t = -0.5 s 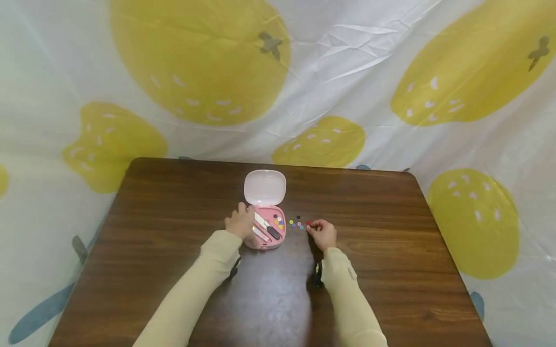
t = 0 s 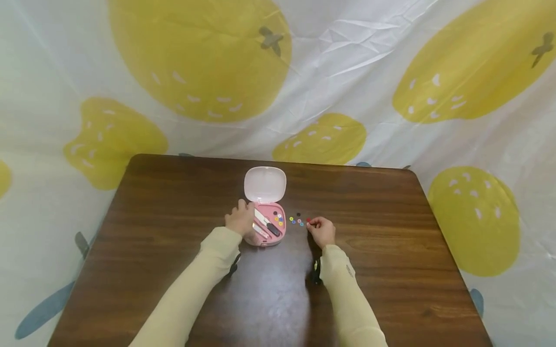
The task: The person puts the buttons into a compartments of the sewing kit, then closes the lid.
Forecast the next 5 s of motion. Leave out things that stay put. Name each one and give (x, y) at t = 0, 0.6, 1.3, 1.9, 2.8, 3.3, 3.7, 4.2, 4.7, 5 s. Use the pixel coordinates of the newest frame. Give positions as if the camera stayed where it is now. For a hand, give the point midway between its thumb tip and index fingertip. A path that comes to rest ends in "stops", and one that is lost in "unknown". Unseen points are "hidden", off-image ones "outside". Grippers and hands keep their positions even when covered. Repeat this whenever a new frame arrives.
salmon pink button: (308, 225) (308, 225) (297, 216) (277, 214) stops
right hand: (311, 222) (311, 222) (300, 215) (281, 213) (281, 209) (301, 213) (305, 220) stops

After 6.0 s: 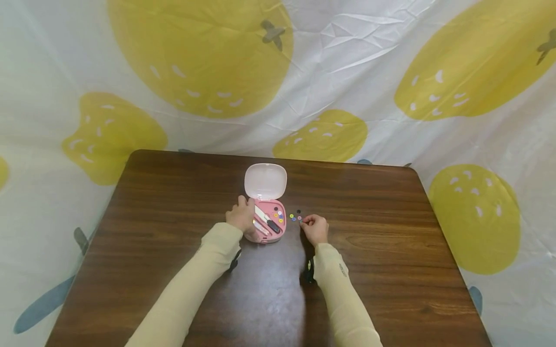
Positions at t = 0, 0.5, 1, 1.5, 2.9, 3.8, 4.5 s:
light blue button: (301, 223) (301, 223) (303, 222) (295, 213) (273, 207) stops
right hand: (304, 220) (304, 221) (305, 220) (297, 211) (277, 207) (304, 213) (311, 216)

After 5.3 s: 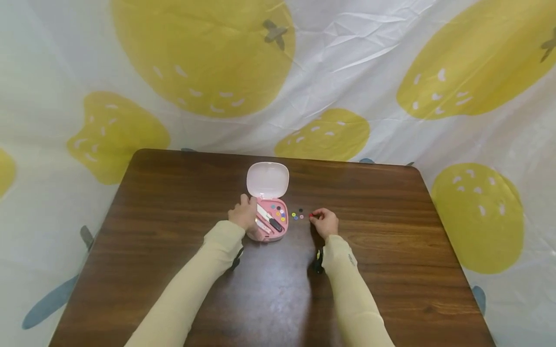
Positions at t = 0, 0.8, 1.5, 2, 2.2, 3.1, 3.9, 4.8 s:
red button: (312, 216) (312, 217) (311, 218) (308, 215) (302, 210) (275, 206) (270, 205) (269, 206)
right hand: (313, 214) (312, 214) (312, 214) (310, 212) (304, 207) (280, 205) (274, 204) (300, 208)

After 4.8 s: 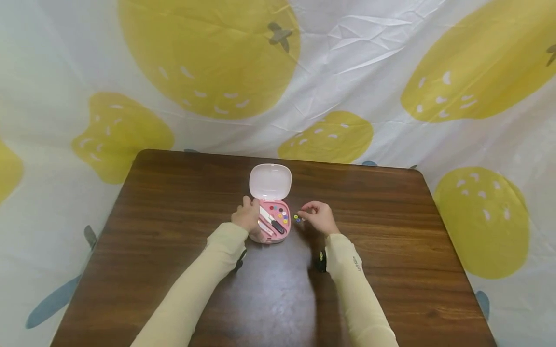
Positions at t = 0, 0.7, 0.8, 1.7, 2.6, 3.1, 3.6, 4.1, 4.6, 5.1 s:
lavender button: hidden (304, 219) (304, 219) (304, 219) (304, 220) (303, 219) (291, 211) (279, 206) stops
right hand: (302, 209) (306, 216) (306, 216) (306, 216) (306, 217) (305, 217) (294, 209) (282, 208) stops

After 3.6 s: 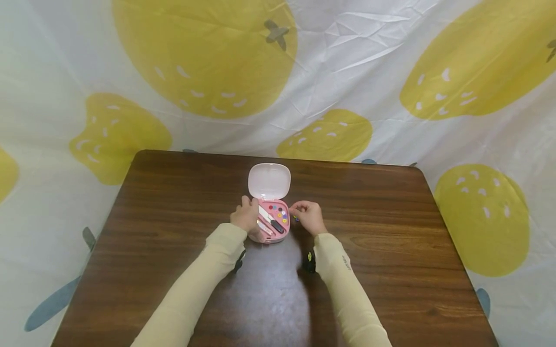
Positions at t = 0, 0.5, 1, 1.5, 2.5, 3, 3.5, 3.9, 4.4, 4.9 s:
lavender button: (290, 210) (278, 205) stops
right hand: (293, 208) (281, 207) (278, 208) (278, 207) (304, 213) (301, 218) stops

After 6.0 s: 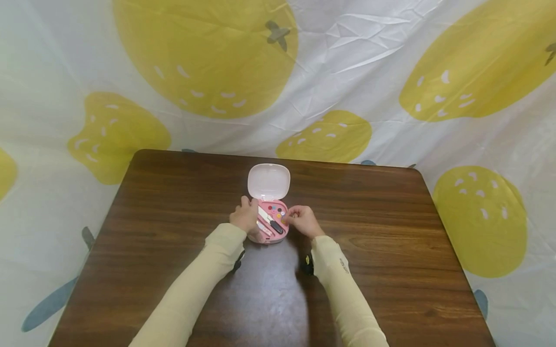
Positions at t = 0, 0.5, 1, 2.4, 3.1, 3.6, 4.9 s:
lime green button: hidden hidden hidden (294, 217) (294, 218) (294, 218) (280, 209)

